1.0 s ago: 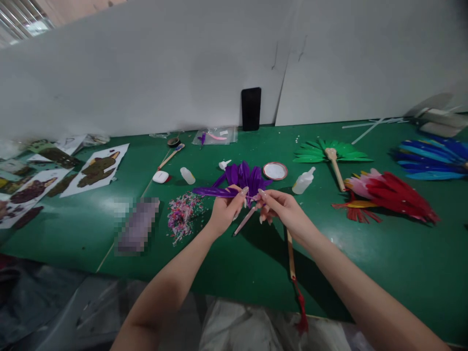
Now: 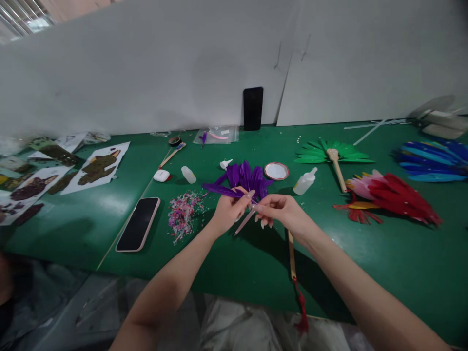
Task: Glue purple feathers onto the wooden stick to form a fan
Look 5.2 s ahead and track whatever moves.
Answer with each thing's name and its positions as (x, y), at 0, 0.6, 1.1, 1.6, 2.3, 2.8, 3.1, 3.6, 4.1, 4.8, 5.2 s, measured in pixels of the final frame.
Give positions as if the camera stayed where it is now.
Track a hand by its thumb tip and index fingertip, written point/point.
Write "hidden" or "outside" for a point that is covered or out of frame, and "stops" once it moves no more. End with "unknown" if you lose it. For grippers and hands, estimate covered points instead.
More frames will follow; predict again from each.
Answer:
single purple feather: (225, 191) (230, 191) (226, 188) (183, 175) (228, 189) (228, 186) (242, 189) (298, 207) (301, 214) (294, 220) (294, 219)
left hand: (253, 194)/(248, 203) (254, 197)/(250, 205) (250, 191)/(244, 204) (212, 171)/(208, 184) (252, 202)/(244, 207) (244, 187)/(233, 206) (258, 195)/(250, 206) (313, 210)/(301, 224) (314, 217)/(301, 229) (287, 207)/(280, 211) (285, 204)/(279, 209)
right hand: (254, 207)/(258, 212) (254, 217)/(261, 218) (251, 216)/(253, 222) (224, 213)/(218, 205) (248, 214)/(249, 223) (271, 247)/(274, 257) (284, 280)/(275, 264) (325, 302)/(311, 284) (317, 255)/(325, 229) (319, 256)/(315, 232) (319, 256)/(320, 231)

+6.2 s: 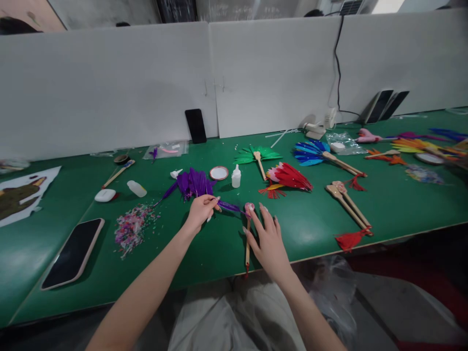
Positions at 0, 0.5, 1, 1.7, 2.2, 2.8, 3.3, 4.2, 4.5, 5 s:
single purple feather: (228, 207) (229, 207) (229, 208) (230, 208) (228, 208) (214, 217) (219, 217) (221, 219) (221, 219) (203, 217)
left hand: (220, 199)/(219, 203) (222, 199)/(220, 204) (221, 198)/(221, 205) (222, 199)/(221, 205) (219, 196)/(219, 202) (185, 187)/(186, 188) (222, 213)/(220, 210) (229, 217)/(220, 222) (225, 212)/(218, 217) (190, 190)/(187, 187)
right hand: (248, 230)/(249, 209) (247, 230)/(248, 210) (247, 230)/(247, 212) (247, 229)/(247, 212) (247, 230)/(246, 212) (235, 234)/(238, 209) (233, 235)/(235, 208) (233, 235)/(231, 214) (234, 235)/(231, 216) (231, 234)/(229, 209)

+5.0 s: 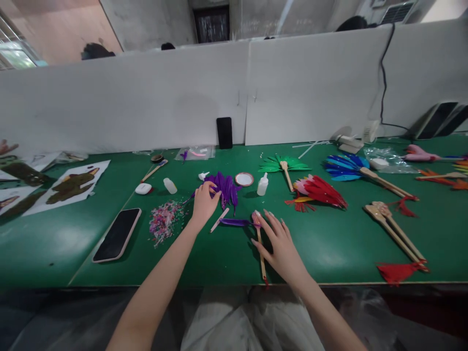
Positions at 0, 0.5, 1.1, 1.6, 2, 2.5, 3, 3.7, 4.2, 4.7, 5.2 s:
bunch of purple feathers: (222, 188) (220, 186) (223, 180) (226, 180) (228, 181) (250, 176) (247, 189) (224, 183) (214, 180) stops
left hand: (218, 192)/(215, 188) (222, 191)/(215, 178) (228, 185)/(227, 188) (221, 183)/(221, 192) (216, 182)/(217, 192) (202, 176)/(202, 188) (212, 178)/(210, 191) (227, 188)/(228, 194) (219, 183)/(223, 186) (223, 183)/(219, 193) (215, 181)/(213, 191)
right hand: (257, 240)/(257, 215) (243, 199)/(246, 205) (230, 196)/(234, 209) (237, 188)/(241, 202) (237, 188)/(242, 202) (242, 185)/(244, 200) (235, 195)/(236, 199) (236, 194)/(241, 202) (239, 191)/(242, 197) (228, 202)/(232, 204) (234, 190)/(238, 200)

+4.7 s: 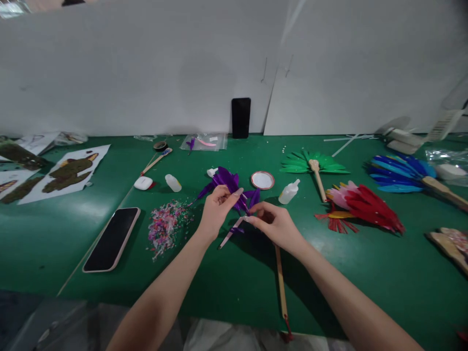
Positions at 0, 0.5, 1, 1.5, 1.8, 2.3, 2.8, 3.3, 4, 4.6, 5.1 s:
single purple feather: hidden (256, 178) (239, 198) (241, 204) (242, 203) (241, 201) stops
left hand: (241, 192)/(234, 203) (230, 187)/(225, 198) (246, 194)/(243, 207) (246, 198)/(240, 211) (252, 205)/(247, 217) (252, 207)/(249, 217) (253, 208)/(245, 219) (251, 205)/(243, 216) (253, 203)/(250, 207) (254, 206)/(245, 208) (258, 211)/(243, 213)
right hand: (246, 218)/(250, 217) (256, 205)/(258, 215) (248, 216)/(247, 218) (253, 220)/(241, 226) (252, 233)/(245, 238) (251, 244)/(243, 239) (248, 234)/(242, 239) (247, 240)/(237, 229) (248, 234)/(237, 229) (247, 242)/(236, 234) (245, 239)/(234, 235)

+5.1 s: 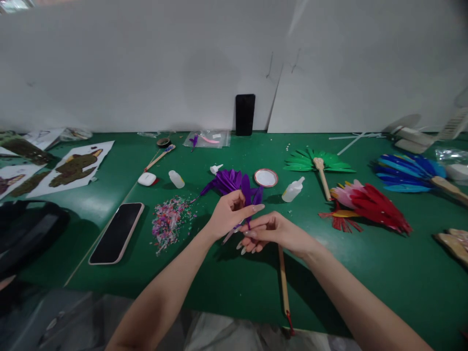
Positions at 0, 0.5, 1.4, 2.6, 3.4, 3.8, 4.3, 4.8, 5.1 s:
single purple feather: (247, 196) (245, 196) (241, 196) (230, 194) (235, 192) (232, 191) (234, 191) (234, 191) (230, 189)
left hand: (261, 207)/(246, 209) (262, 207)/(253, 208) (255, 199)/(247, 204) (249, 194)/(245, 190) (252, 197)/(247, 190) (248, 194)/(244, 190) (251, 196)/(246, 191) (249, 195)/(245, 190) (245, 191)/(241, 188)
right hand: (248, 235)/(237, 231) (249, 241)/(237, 230) (247, 226)/(256, 244) (255, 211)/(252, 214) (253, 217)/(253, 221) (258, 207)/(256, 220) (249, 219)/(252, 224) (252, 212)/(254, 222) (262, 199)/(258, 215)

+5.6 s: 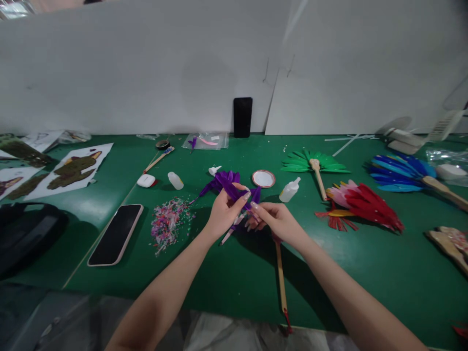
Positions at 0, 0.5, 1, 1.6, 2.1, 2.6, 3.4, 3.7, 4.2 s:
left hand: (249, 196)/(244, 190) (252, 199)/(248, 193) (252, 199)/(250, 208) (252, 200)/(250, 210) (252, 199)/(249, 209) (251, 199)/(248, 209) (254, 201)/(249, 211) (253, 200)/(249, 210) (251, 197)/(246, 208)
right hand: (254, 205)/(249, 219) (252, 222)/(249, 222) (253, 228)/(248, 221) (249, 223)/(245, 228) (249, 228)/(242, 224) (250, 234)/(242, 225) (244, 232)/(245, 233) (247, 227)/(244, 231) (247, 216)/(244, 226)

